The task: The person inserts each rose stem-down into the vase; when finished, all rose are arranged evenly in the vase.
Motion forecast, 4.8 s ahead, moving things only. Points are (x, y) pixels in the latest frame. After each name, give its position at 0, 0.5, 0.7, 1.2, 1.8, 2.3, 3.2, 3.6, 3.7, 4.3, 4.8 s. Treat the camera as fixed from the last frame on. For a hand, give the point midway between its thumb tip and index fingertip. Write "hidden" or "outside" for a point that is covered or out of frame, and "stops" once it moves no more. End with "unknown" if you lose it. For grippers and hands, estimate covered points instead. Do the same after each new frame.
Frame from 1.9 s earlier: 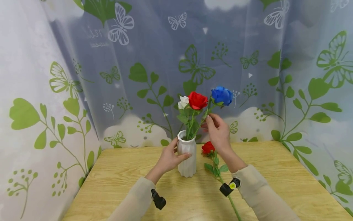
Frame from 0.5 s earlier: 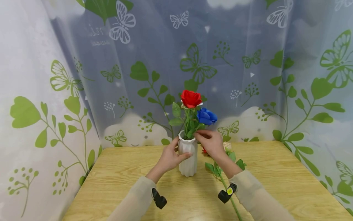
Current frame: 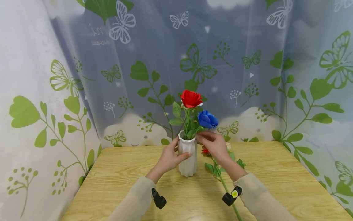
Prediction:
cream rose: (228, 147) (228, 147) (228, 147) (228, 147) (228, 147) (225, 148) (235, 144) (238, 137) (238, 135) (239, 120) (252, 107)
right hand: (197, 134) (215, 137) (224, 139) (234, 152) (236, 166) (235, 168) (236, 164) (235, 159) (234, 158) (231, 145) (225, 132)

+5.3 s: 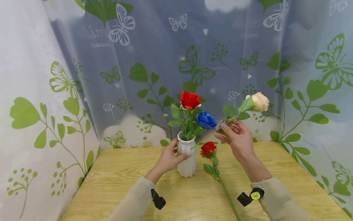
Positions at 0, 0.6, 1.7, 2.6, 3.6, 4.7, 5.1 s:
cream rose: (258, 103) (258, 102) (219, 106) (219, 102) (208, 111) (205, 111) (205, 112)
right hand: (221, 123) (216, 121) (194, 132) (200, 126) (192, 134) (195, 131) (196, 131)

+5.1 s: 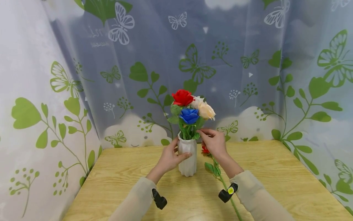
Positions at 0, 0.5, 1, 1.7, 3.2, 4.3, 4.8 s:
red rose: (205, 150) (205, 150) (205, 150) (205, 150) (208, 147) (222, 128) (230, 111)
right hand: (197, 130) (199, 133) (197, 132) (214, 142) (219, 174) (220, 160) (221, 142)

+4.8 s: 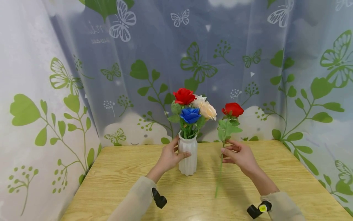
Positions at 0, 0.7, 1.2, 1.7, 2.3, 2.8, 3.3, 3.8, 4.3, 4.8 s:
red rose: (233, 110) (275, 106) (289, 107) (251, 97) (232, 96) (236, 95) (233, 95) (214, 105) (211, 110) hidden
right hand: (221, 142) (229, 122) (229, 118) (204, 124) (197, 128) (203, 120) (204, 119) (196, 130) (193, 134) unknown

